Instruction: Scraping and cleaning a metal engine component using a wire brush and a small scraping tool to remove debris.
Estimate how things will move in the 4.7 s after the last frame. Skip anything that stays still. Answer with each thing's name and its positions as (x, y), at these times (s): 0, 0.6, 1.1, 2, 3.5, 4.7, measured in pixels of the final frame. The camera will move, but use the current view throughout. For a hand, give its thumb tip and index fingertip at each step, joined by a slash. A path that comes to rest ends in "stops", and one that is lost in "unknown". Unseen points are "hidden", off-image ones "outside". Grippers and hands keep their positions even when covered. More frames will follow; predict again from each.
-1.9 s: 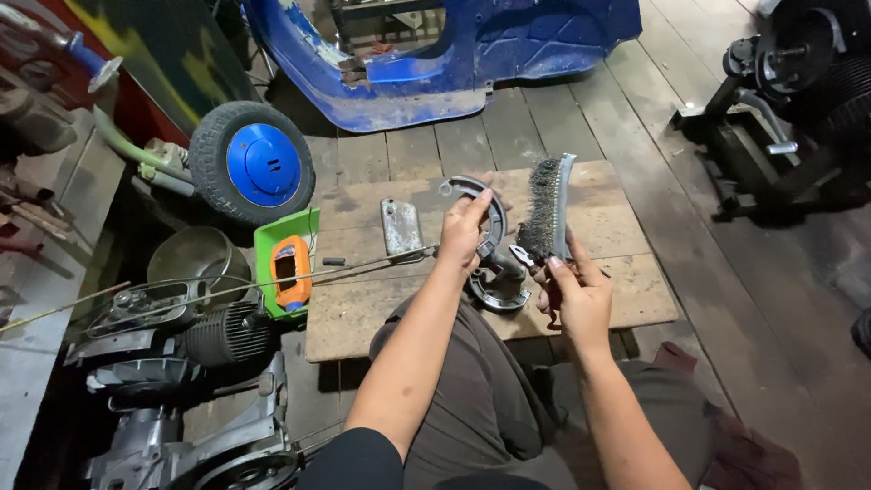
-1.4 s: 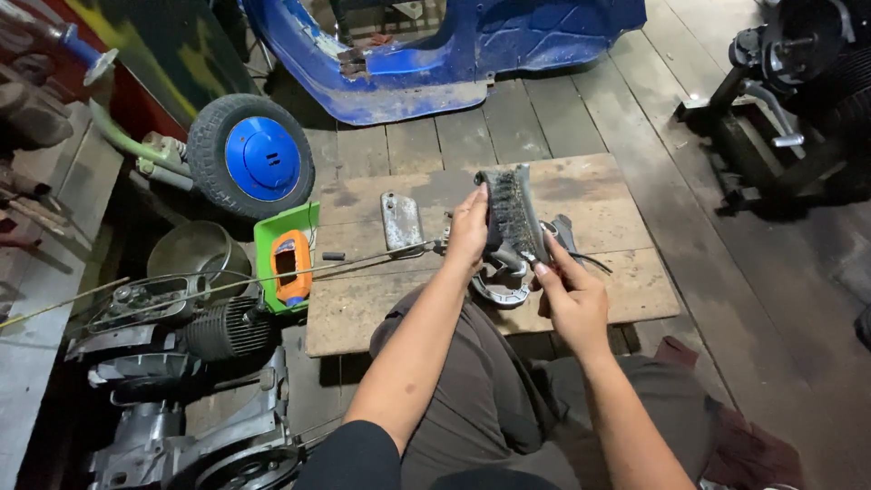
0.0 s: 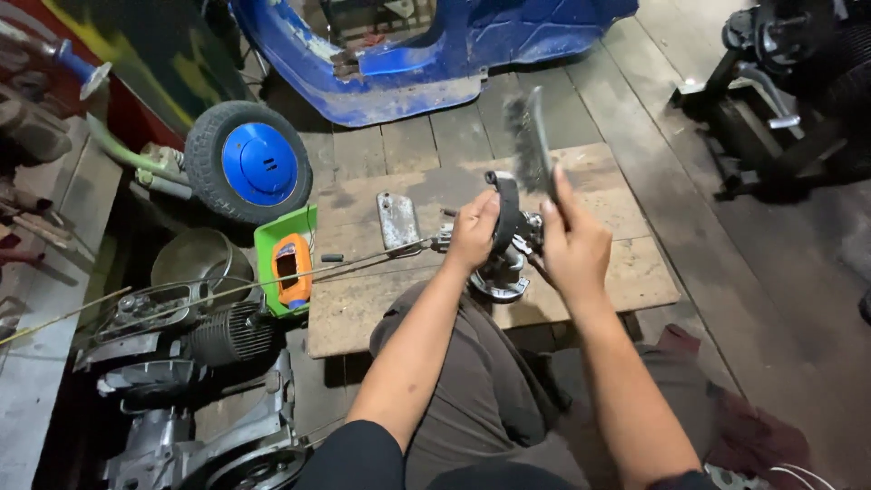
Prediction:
wire brush with red handle: (542, 177) (550, 168) (493, 238) (554, 152) (548, 211) (528, 181)
curved brake shoe: (506, 207) (515, 214) (461, 192) (533, 215) (498, 195) (498, 211)
left hand: (498, 196)/(511, 209) (500, 202)/(513, 203) (452, 190)/(476, 187) (524, 204)/(534, 212) (515, 196)/(511, 194) (481, 200)/(499, 216)
right hand: (545, 206)/(553, 170) (543, 196)/(553, 160) (518, 287)/(518, 263) (555, 183)/(559, 147) (551, 233)/(562, 203) (542, 211)/(546, 177)

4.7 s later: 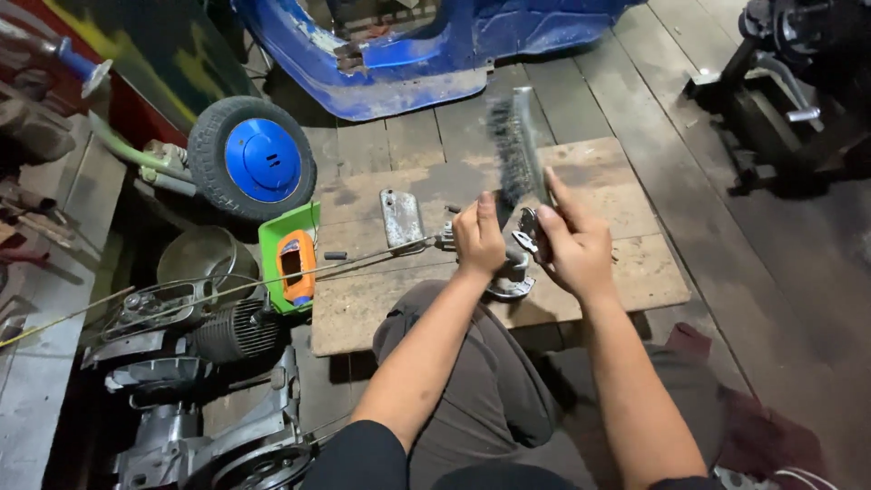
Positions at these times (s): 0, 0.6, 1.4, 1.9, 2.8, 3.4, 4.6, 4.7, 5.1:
wire brush with red handle: (531, 180) (533, 207) (561, 199) (530, 215) (533, 204) (526, 220) (534, 224) (561, 209) (558, 233)
curved brake shoe: (501, 210) (487, 193) (485, 193) (475, 193) (486, 208) (468, 195) (465, 190) (493, 203) (445, 179)
left hand: (482, 198)/(502, 214) (459, 190)/(487, 193) (452, 197)/(481, 193) (450, 199)/(486, 210) (472, 197)/(500, 221) (457, 187)/(492, 207) (454, 184)/(485, 202) (476, 190)/(495, 213) (431, 175)/(467, 186)
right hand: (545, 210)/(550, 175) (544, 234)/(550, 202) (570, 227)/(577, 194) (547, 242)/(551, 209) (551, 233)/(550, 197) (547, 250)/(543, 217) (559, 252)/(556, 220) (575, 239)/(579, 203) (561, 255)/(567, 228)

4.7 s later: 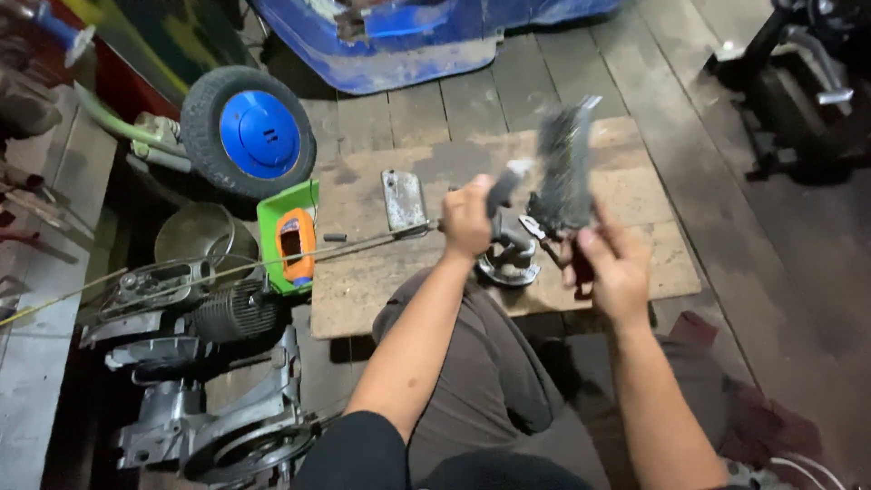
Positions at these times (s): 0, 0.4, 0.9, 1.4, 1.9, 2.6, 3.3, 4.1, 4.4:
wire brush with red handle: (573, 200) (567, 223) (596, 212) (535, 201) (519, 203) (498, 176) (463, 175) (469, 199) (470, 199)
curved brake shoe: (501, 191) (450, 164) (492, 195) hidden hidden hidden hidden hidden hidden
bunch of pliers: (547, 241) (547, 241) (547, 241) (547, 241) (547, 241) (554, 246) (557, 249) (570, 243) (583, 232)
left hand: (484, 177)/(503, 201) (436, 159)/(473, 171) (506, 213)/(487, 200) (472, 215)/(458, 206) (484, 208)/(468, 203) (508, 181)/(510, 191) (496, 178)/(481, 182) (470, 216)/(452, 202) (468, 216)/(455, 204)
right hand: (586, 233)/(592, 194) (570, 246)/(577, 218) (581, 235)/(600, 219) (534, 238)/(545, 207) (525, 241)/(540, 208) (562, 245)/(583, 231) (552, 262)/(566, 229) (572, 238)/(581, 225) (586, 223)/(592, 217)

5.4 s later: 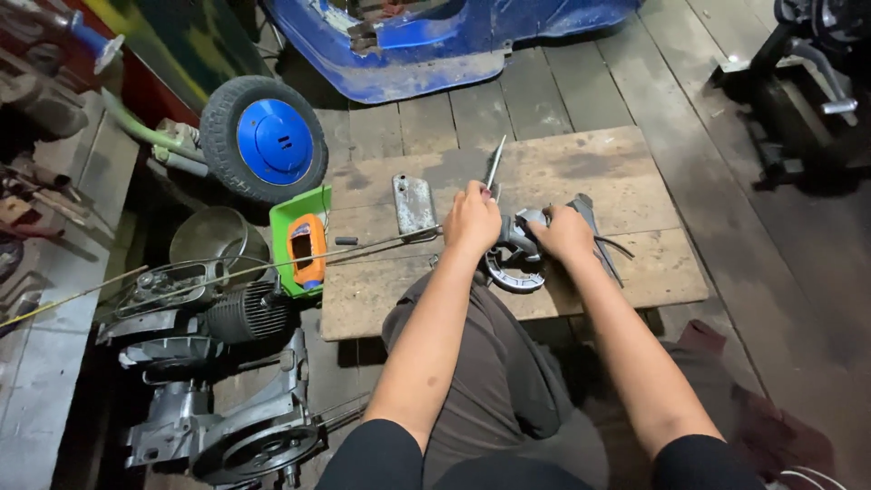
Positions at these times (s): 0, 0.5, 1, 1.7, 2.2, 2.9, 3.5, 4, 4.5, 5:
wire brush with red handle: (491, 180) (495, 176) (525, 148) (582, 215) (576, 201) (615, 200) (545, 192) (532, 223) (534, 223) (535, 196)
cast metal engine component: (529, 225) (536, 220) (552, 210) (565, 221) (545, 193) (513, 196) (508, 193) (504, 203) (507, 204) (517, 206)
left hand: (490, 201)/(484, 195) (495, 199)/(489, 190) (514, 181)/(518, 160) (569, 229)/(570, 220) (539, 177)/(529, 173) (489, 174)/(513, 179) (480, 165)/(511, 166) (483, 170)/(518, 174) (482, 172)/(514, 177) (494, 166)/(515, 170)
right hand: (530, 224)/(545, 216) (541, 210)/(553, 207) (568, 197)/(557, 205) (583, 198)/(551, 206) (584, 180)/(558, 180) (597, 227)/(616, 245) (550, 224)/(553, 210) (542, 251)/(552, 245) (541, 252)/(552, 258) (543, 224)/(548, 227)

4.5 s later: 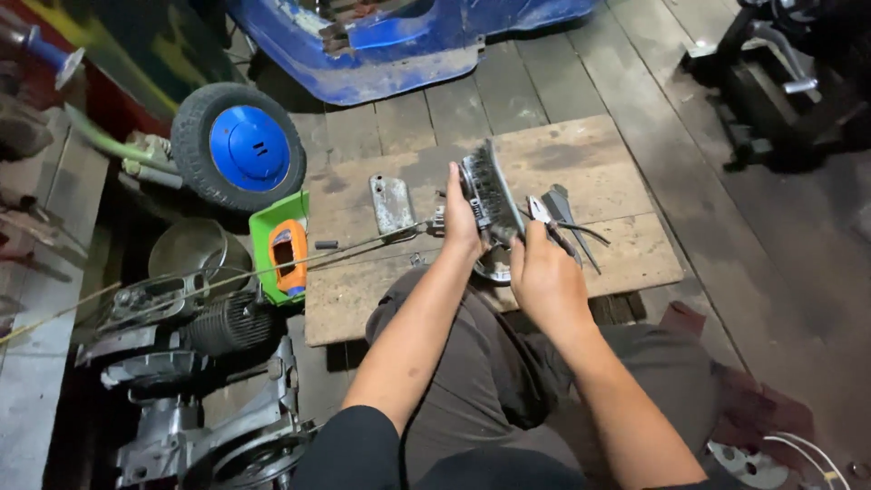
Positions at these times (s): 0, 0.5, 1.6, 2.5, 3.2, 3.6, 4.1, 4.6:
wire brush with red handle: (506, 215) (507, 189) (506, 192) (530, 174) (505, 212) (501, 202) (497, 199) (527, 191)
cast metal engine component: (475, 199) (482, 200) (483, 201) (498, 198) (472, 198) (471, 192) (471, 191) (502, 205)
left hand: (455, 168)/(487, 171) (463, 161)/(486, 164) (475, 160)/(488, 159) (475, 168)/(500, 171) (460, 158)/(478, 159) (450, 166)/(478, 165) (448, 160)/(476, 160) (476, 172)/(482, 175)
right hand: (514, 244)/(525, 249) (515, 216)/(520, 219) (514, 225)/(530, 230) (530, 207)/(534, 211) (514, 238)/(525, 252) (511, 229)/(519, 240) (510, 226)/(519, 237) (535, 224)/(538, 233)

